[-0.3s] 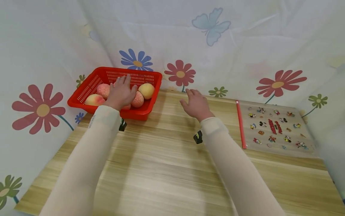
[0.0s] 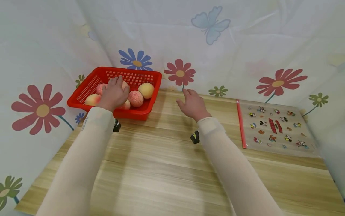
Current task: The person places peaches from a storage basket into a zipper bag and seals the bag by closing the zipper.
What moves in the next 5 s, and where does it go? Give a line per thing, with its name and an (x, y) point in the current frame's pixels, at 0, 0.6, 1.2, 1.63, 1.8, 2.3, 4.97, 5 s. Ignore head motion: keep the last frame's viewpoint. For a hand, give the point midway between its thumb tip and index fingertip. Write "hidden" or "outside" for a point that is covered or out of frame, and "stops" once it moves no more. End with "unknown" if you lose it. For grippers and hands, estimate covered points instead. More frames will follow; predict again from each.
right hand: (177, 95) (170, 95) (164, 96) (158, 98) (156, 98) (150, 98) stops

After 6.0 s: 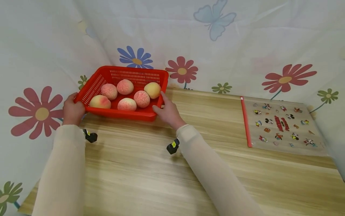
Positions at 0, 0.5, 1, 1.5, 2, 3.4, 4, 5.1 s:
red plastic basket of peaches: (123, 93) (126, 94) (129, 94) (132, 95) (137, 95) (146, 96) (149, 96) (159, 97)
left hand: (79, 97) (81, 97) (84, 98) (88, 97) (91, 98) (99, 99) (103, 99) (113, 99)
right hand: (154, 98) (157, 98) (161, 99) (165, 100) (169, 100) (179, 101) (184, 101) (194, 103)

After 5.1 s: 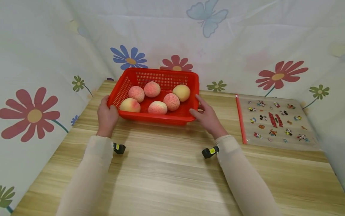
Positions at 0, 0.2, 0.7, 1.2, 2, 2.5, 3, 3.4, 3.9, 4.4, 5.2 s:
red plastic basket of peaches: (154, 96) (155, 96) (157, 96) (160, 96) (164, 97) (166, 96) (168, 97) (170, 97) (173, 97) stops
left hand: (108, 99) (109, 99) (111, 100) (114, 99) (119, 99) (121, 99) (124, 99) (125, 99) (128, 99) stops
right hand: (189, 102) (190, 102) (192, 102) (195, 102) (199, 102) (202, 102) (204, 102) (206, 102) (208, 103) stops

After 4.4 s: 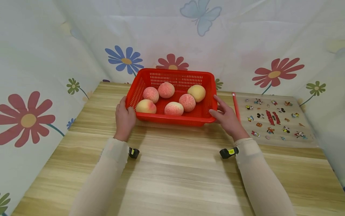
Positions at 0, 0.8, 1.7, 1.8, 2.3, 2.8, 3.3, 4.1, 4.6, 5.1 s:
right hand: (207, 102) (207, 102) (228, 95) (229, 96) (231, 103) (232, 110) (233, 113) (233, 116) (236, 115) (238, 111)

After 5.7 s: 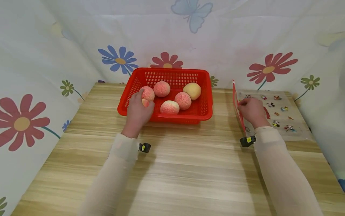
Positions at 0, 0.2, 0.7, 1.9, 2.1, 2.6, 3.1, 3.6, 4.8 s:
clear cartoon-print bag with red zipper: (267, 114) (267, 114) (266, 114) (264, 113) (264, 113) (263, 113) (260, 112) (255, 113) (252, 113)
left hand: (146, 96) (153, 98) (174, 97) (216, 94) (217, 93) (223, 92) (224, 94) (226, 94) (226, 98)
right hand: (234, 106) (234, 105) (234, 105) (232, 102) (232, 102) (233, 102) (233, 101) (228, 101) (227, 99)

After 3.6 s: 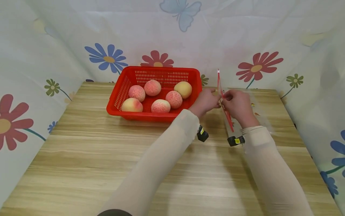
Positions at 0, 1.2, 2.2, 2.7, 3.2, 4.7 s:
clear cartoon-print bag with red zipper: (244, 110) (241, 111) (241, 105) (245, 106) (247, 103) (237, 101)
left hand: (216, 93) (216, 96) (209, 92) (207, 92) stops
right hand: (218, 99) (217, 97) (248, 87) (266, 87) (258, 84) (244, 87)

